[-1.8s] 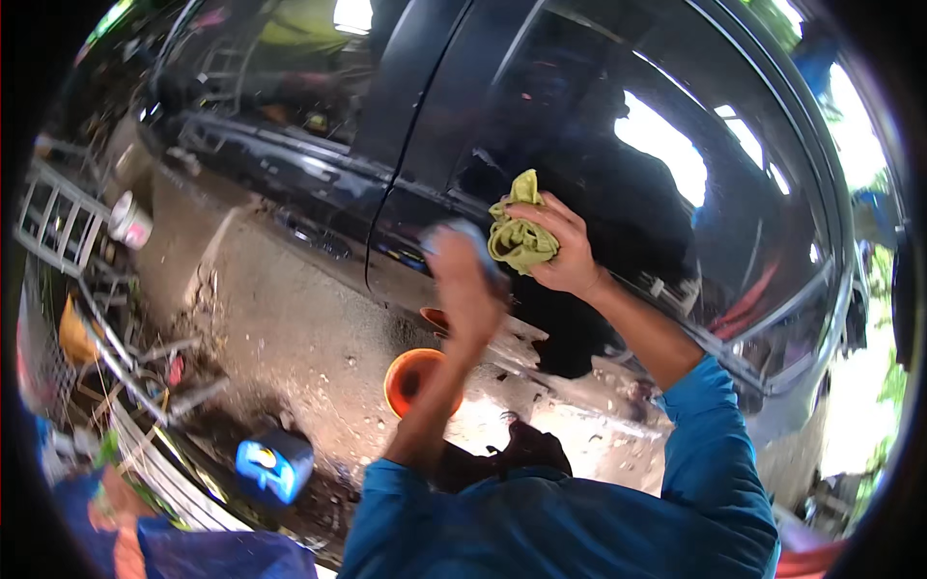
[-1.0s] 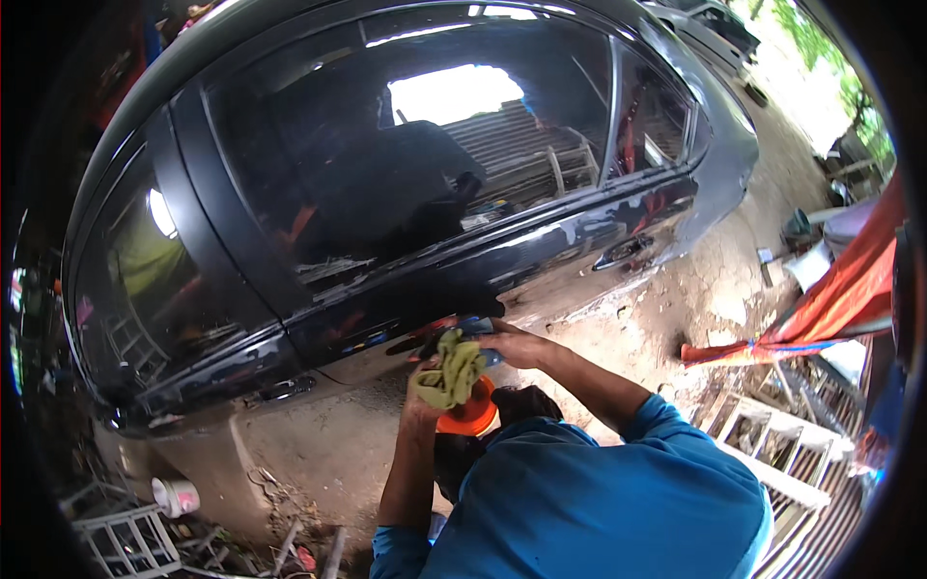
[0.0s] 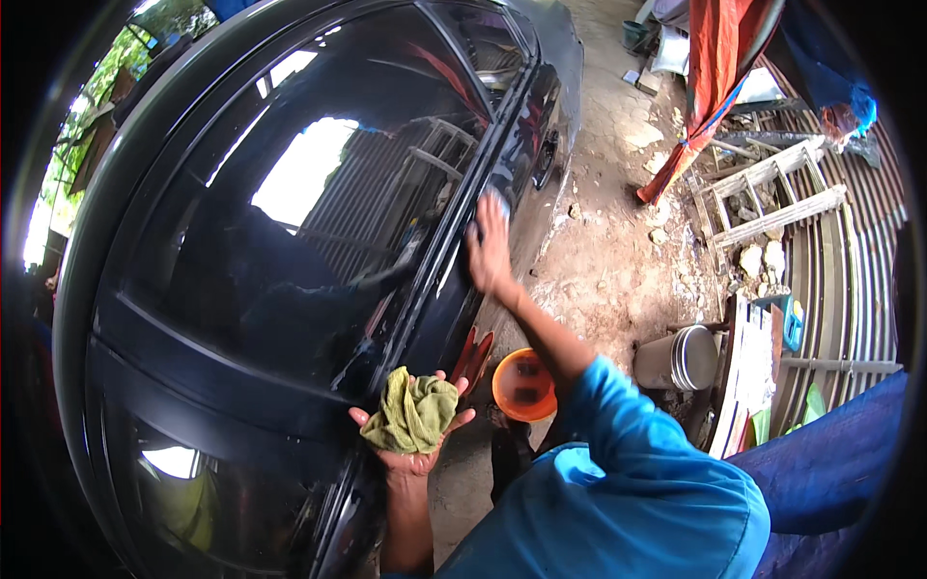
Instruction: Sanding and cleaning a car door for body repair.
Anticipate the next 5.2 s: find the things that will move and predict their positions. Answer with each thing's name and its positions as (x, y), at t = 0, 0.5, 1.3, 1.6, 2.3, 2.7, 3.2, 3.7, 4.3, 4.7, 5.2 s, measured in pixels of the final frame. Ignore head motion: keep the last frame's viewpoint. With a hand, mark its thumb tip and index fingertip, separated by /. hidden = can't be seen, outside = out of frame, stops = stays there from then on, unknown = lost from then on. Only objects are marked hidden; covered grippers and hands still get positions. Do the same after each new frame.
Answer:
yellow-green cloth: (411, 413) (445, 264) (486, 197) (478, 201) (468, 201) (469, 199) (478, 199) (476, 202) (486, 202) (481, 164) (538, 100)
blue sandpaper pad: (492, 214) (514, 168) (515, 151) (498, 216) (495, 274) (491, 265) (522, 216) (515, 221) (525, 127) (535, 103) (531, 85)
left hand: (347, 414)/(407, 374) (445, 264)/(446, 228) (488, 194)/(488, 178) (481, 198)/(479, 181) (472, 196)/(470, 180) (470, 193)/(469, 179) (479, 195)/(478, 180) (479, 198)/(476, 183) (487, 200)/(483, 183) (456, 136)/(479, 137) (546, 90)/(543, 92)
right hand: (469, 227)/(484, 195) (493, 184)/(504, 155) (497, 162)/(509, 136) (471, 242)/(494, 207) (472, 289)/(493, 262) (470, 276)/(489, 250) (512, 213)/(528, 204) (494, 226)/(515, 208) (505, 141)/(520, 118) (515, 114)/(529, 96) (509, 93)/(524, 73)

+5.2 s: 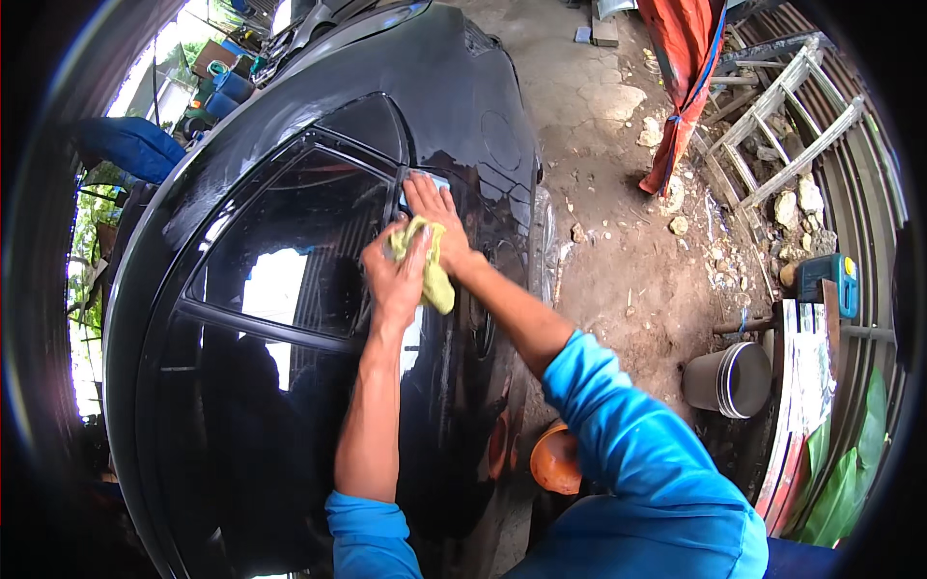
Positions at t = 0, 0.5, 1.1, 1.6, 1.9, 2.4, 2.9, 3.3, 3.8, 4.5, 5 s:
yellow-green cloth: (424, 258) (406, 354) (419, 334) (414, 335) (410, 336) (395, 347) (410, 340) (409, 339) (399, 337) (386, 336) (385, 337)
blue sandpaper pad: (426, 193) (426, 257) (465, 188) (465, 211) (479, 205) (456, 225) (504, 220) (465, 216) (493, 366) (490, 360) (501, 298)
left hand: (430, 233)/(429, 233) (412, 344)/(405, 336) (426, 324)/(417, 313) unknown
right hand: (401, 225)/(410, 179) (405, 292)/(411, 249) (452, 199)/(467, 170) (449, 222)/(468, 191) (467, 205)/(479, 186) (442, 204)/(458, 208) (492, 191)/(505, 204) (446, 245)/(463, 208) (476, 382)/(494, 351) (476, 380)/(483, 348) (490, 311)/(498, 281)

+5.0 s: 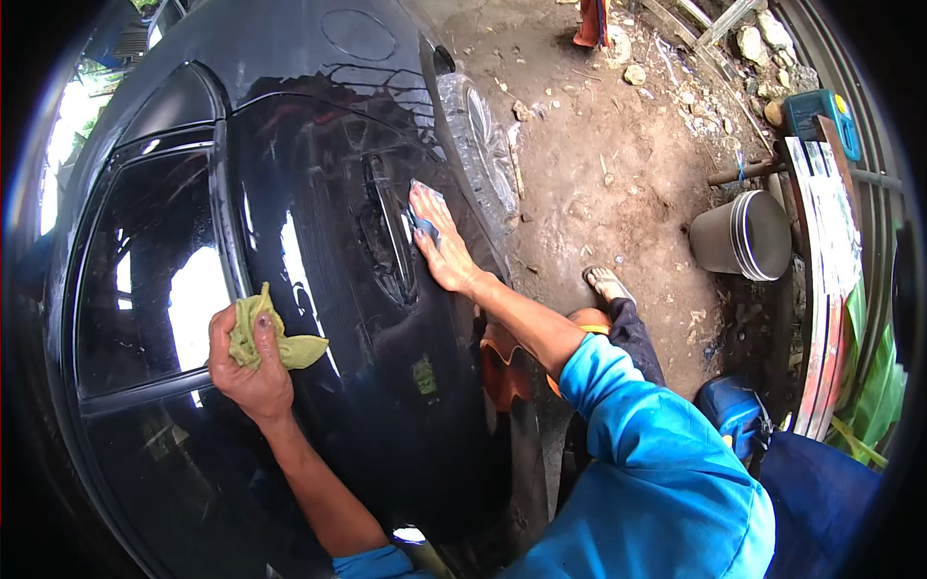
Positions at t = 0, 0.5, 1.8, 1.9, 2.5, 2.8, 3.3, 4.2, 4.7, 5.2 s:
yellow-green cloth: (267, 333) (261, 354) (262, 353) (262, 354) (260, 358) (257, 359) (290, 383) (355, 502) (351, 480) hidden
blue sandpaper pad: (424, 211) (414, 196) (449, 183) (448, 192) (465, 302) (459, 347) (458, 360) (502, 286) (510, 278) (504, 317)
left hand: (257, 315)/(246, 304) (255, 337)/(244, 329) (254, 340)/(238, 335) (254, 340)/(239, 335) (250, 341)/(243, 329) (249, 340)/(241, 335) (291, 368)/(281, 372) (346, 493)/(337, 498) (350, 480)/(326, 488) (337, 477)/(315, 484)
right hand: (415, 233)/(414, 192) (407, 231)/(399, 187) (435, 209)/(444, 176) (434, 219)/(444, 185) (457, 295)/(467, 263) (449, 346)/(459, 311) (450, 355)/(459, 315) (489, 303)/(496, 282) (497, 287)/(506, 271) (494, 328)/(502, 309)

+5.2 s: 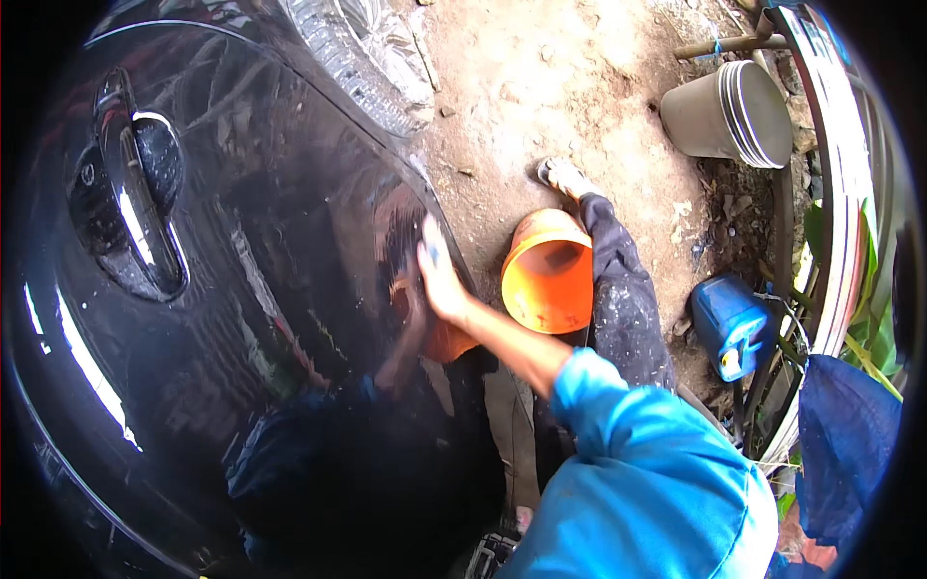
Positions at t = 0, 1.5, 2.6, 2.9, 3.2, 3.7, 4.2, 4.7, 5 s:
blue sandpaper pad: (430, 243) (457, 307) (487, 526) (457, 525) (419, 507) (337, 460) (353, 492) (402, 543) (253, 504)
right hand: (418, 262)/(426, 232) (493, 305)/(466, 292) (528, 532)/(518, 507) (479, 528)/(475, 520) (433, 519)/(414, 517) (348, 493)/(315, 462) (369, 514)/(346, 495) (411, 555)/(384, 552) (285, 528)/(237, 505)

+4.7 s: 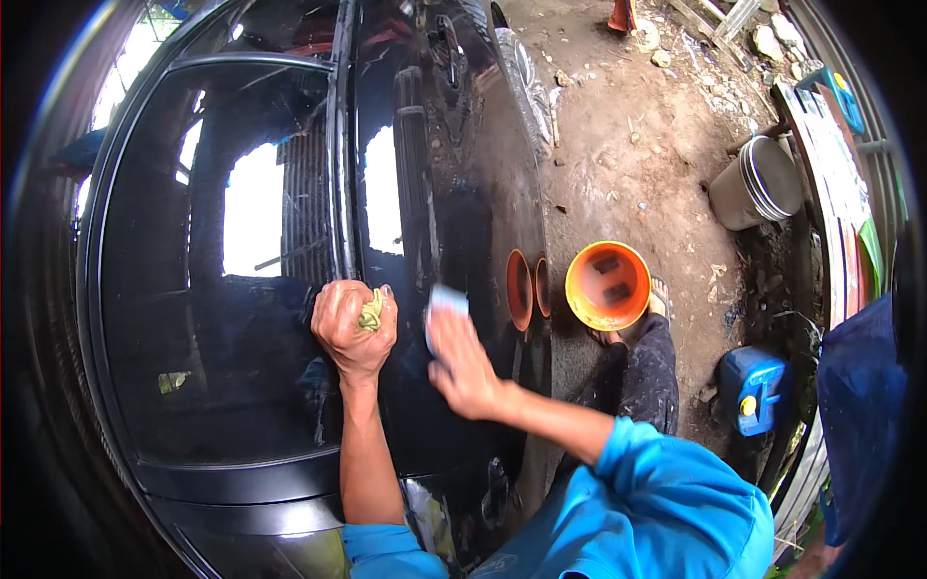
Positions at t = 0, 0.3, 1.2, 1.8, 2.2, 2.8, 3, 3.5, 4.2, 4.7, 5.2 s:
yellow-green cloth: (371, 311) (372, 298) (368, 313) (376, 307) (371, 315) (380, 301) (357, 318) (373, 316) (614, 300) hidden hidden
blue sandpaper pad: (446, 314) (433, 151) (402, 270) (414, 95) (471, 282) (497, 184) (487, 354) (510, 344) (638, 217) (661, 280) (622, 313)
left hand: (384, 287)/(370, 301) (385, 276)/(370, 291) (379, 285)/(365, 299) (383, 280)/(370, 291) (386, 290)/(371, 302) (388, 283)/(375, 293) (366, 296)/(357, 307) (380, 294)/(368, 304) (614, 284)/(611, 292) (670, 287)/(640, 289) (633, 313)/(627, 314)
right hand: (435, 355)/(431, 305) (410, 201)/(417, 153) (421, 305)/(387, 272) (402, 156)/(387, 120) (461, 320)/(460, 275) (474, 210)/(487, 181) (466, 345)/(479, 306) (498, 351)/(503, 321) (643, 215)/(636, 213) (665, 267)/(660, 265) (634, 272)/(626, 269)

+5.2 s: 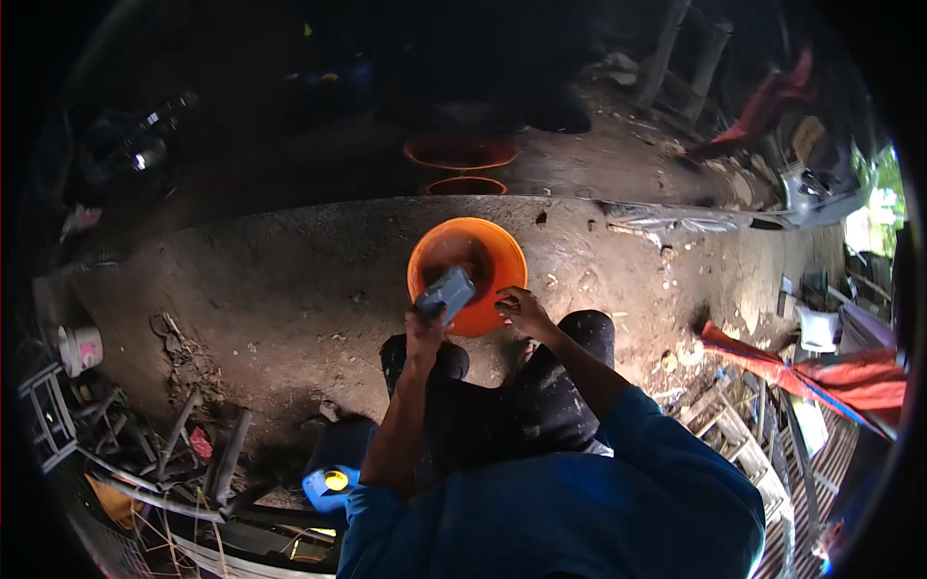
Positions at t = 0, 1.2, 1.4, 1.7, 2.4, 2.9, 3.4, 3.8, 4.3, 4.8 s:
yellow-green cloth: hidden (565, 145) (570, 30) (751, 74) (778, 149) (483, 262) (475, 262) hidden hidden hidden
blue sandpaper pad: (446, 295) (359, 240) (442, 127) (376, 124) (618, 109) (549, 120) (623, 154) (505, 149) (510, 165) (533, 170)
left hand: (449, 311)/(445, 301) (382, 252)/(338, 232) (496, 138)/(441, 103) (417, 138)/(385, 103) (569, 135)/(623, 117) (515, 140)/(567, 125) (586, 155)/(630, 156) (497, 158)/(541, 149) (502, 174)/(538, 162) (523, 179)/(555, 170)
right hand: (496, 308)/(495, 297) (580, 143)/(584, 126) outside unknown

